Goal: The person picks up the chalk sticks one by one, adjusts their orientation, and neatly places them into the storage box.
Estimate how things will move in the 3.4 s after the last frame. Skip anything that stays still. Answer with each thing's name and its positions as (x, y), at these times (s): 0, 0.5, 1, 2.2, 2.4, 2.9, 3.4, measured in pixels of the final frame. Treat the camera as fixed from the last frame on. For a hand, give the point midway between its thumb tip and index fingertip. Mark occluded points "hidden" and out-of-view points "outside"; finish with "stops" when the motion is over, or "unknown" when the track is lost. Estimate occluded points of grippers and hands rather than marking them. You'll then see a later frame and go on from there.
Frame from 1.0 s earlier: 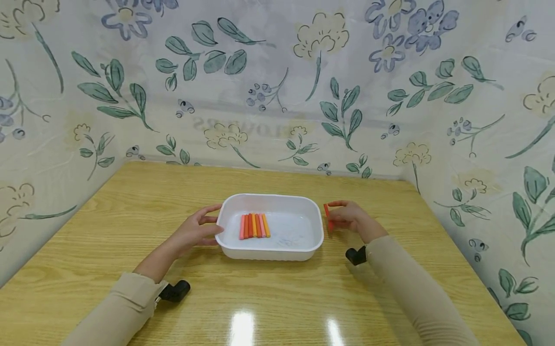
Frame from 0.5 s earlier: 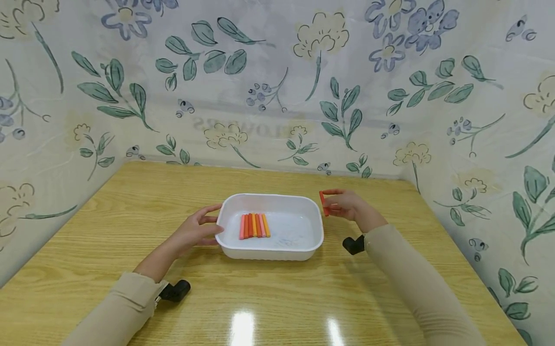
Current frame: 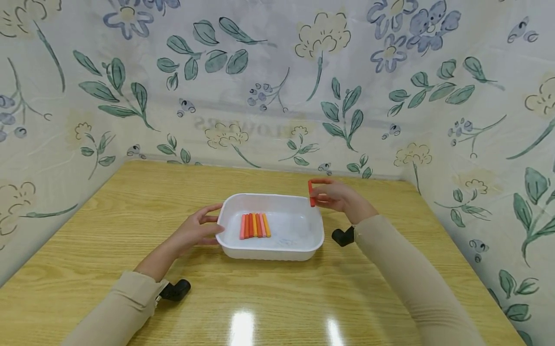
red-orange chalk stick: (311, 193) (295, 192) (282, 201) (274, 223) stops
right hand: (297, 187) (281, 185) (267, 197) (259, 220) stops

